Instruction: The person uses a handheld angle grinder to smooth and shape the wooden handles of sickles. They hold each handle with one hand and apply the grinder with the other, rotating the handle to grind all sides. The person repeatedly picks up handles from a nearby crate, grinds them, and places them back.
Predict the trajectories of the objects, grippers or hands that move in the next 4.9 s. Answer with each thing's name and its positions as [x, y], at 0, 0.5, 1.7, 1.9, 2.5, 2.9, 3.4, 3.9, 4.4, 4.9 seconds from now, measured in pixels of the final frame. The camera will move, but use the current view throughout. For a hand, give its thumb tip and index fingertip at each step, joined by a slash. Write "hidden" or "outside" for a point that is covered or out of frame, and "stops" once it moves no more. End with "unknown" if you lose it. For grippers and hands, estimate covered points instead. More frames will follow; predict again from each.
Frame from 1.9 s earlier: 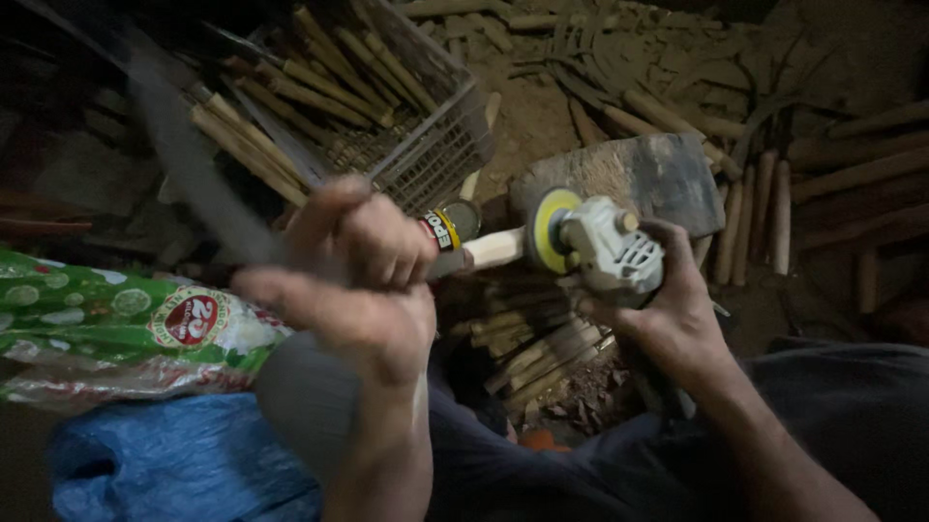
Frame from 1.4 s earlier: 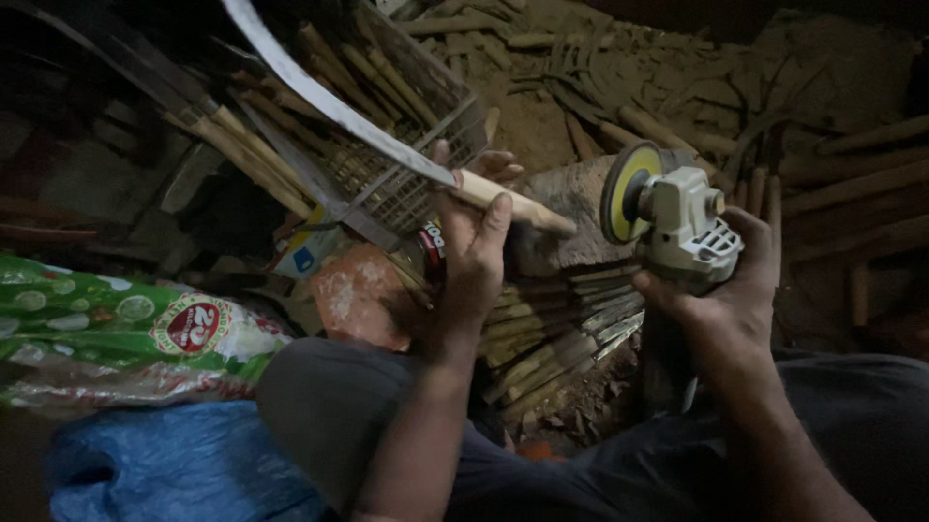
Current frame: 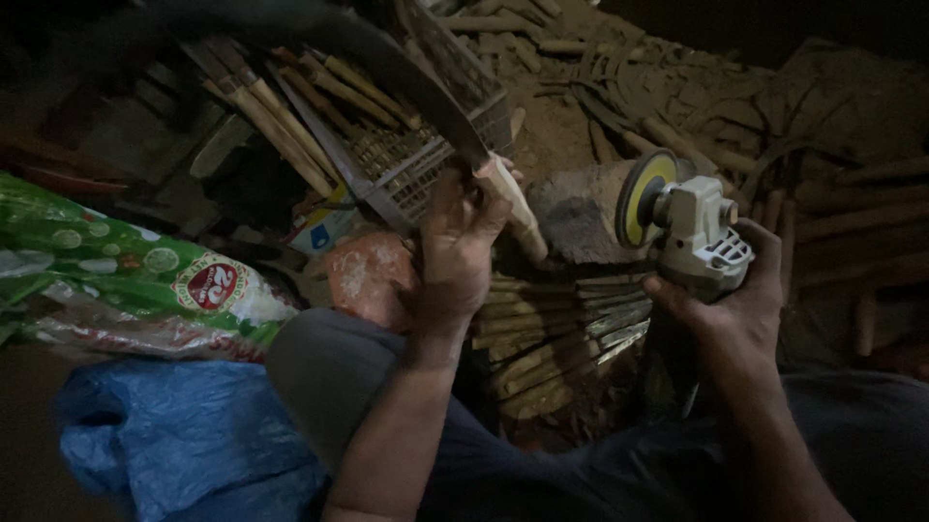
curved sickle with pale wooden handle: [476, 151] [441, 180] [388, 187] [392, 202] [397, 223] [396, 224] [400, 224] [398, 227] [392, 233] [396, 236]
angle grinder with yellow disc: [695, 233] [676, 239] [623, 262] [621, 264] [591, 262] [598, 255] [590, 258] [607, 260] [605, 260] [599, 266]
left hand: [502, 201]/[493, 165] [457, 194]/[454, 157] [322, 181]/[338, 174] [330, 196]/[340, 197] [319, 220]/[346, 209] [320, 217]/[349, 213] [323, 213]/[353, 208] [320, 213]/[348, 204] [317, 214]/[340, 202] [341, 223]/[348, 203]
right hand: [649, 287]/[731, 224] [632, 289]/[709, 224] [594, 310]/[654, 249] [589, 311]/[650, 250] [564, 314]/[617, 246] [570, 302]/[620, 243] [563, 307]/[612, 242] [577, 304]/[632, 246] [574, 308]/[631, 245] [572, 316]/[615, 251]

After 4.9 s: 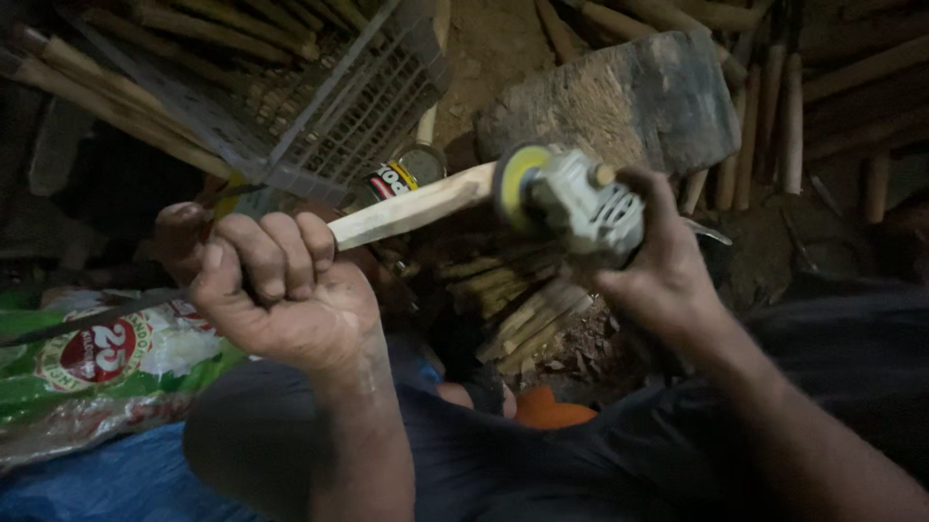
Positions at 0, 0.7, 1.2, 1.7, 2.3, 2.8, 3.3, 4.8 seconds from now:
angle grinder with yellow disc: [584, 204] [593, 194] [602, 194] [588, 195] [550, 224] [549, 217] [549, 207] [560, 203]
left hand: [217, 249]/[214, 221] [228, 260]/[225, 225] [222, 254]/[217, 217] [233, 258]/[235, 229] [219, 264]/[247, 250] [234, 256]/[266, 252] [233, 250]/[256, 239] [141, 281]/[215, 255]
right hand: [561, 274]/[601, 180] [565, 267]/[615, 167] [572, 260]/[627, 166] [562, 266]/[617, 164] [552, 293]/[584, 191] [552, 281]/[590, 177] [555, 242]/[587, 171] [546, 271]/[590, 175]

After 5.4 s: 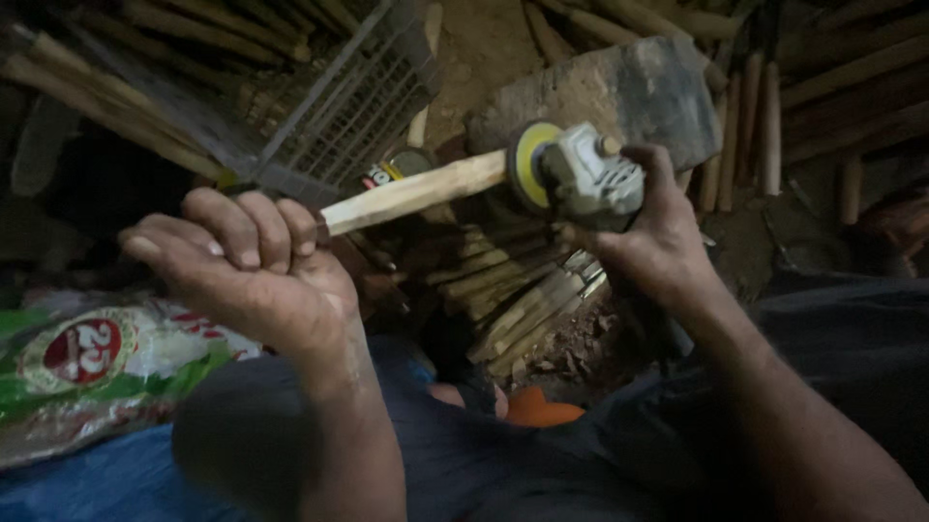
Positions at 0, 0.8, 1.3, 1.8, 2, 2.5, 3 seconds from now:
angle grinder with yellow disc: [586, 178] [578, 187] [589, 183] [585, 189] [549, 209] [568, 200] [589, 185]
left hand: [138, 245]/[223, 258] [139, 236]/[235, 269] [181, 240]/[208, 226] [189, 229]/[210, 218] [201, 236]/[214, 226] [187, 226]/[202, 221] [195, 221]/[209, 222]
right hand: [561, 243]/[610, 154] [556, 254]/[605, 162] [566, 254]/[612, 163] [571, 230]/[608, 160] [549, 267]/[589, 176] [551, 266]/[591, 174] [563, 261]/[613, 165]

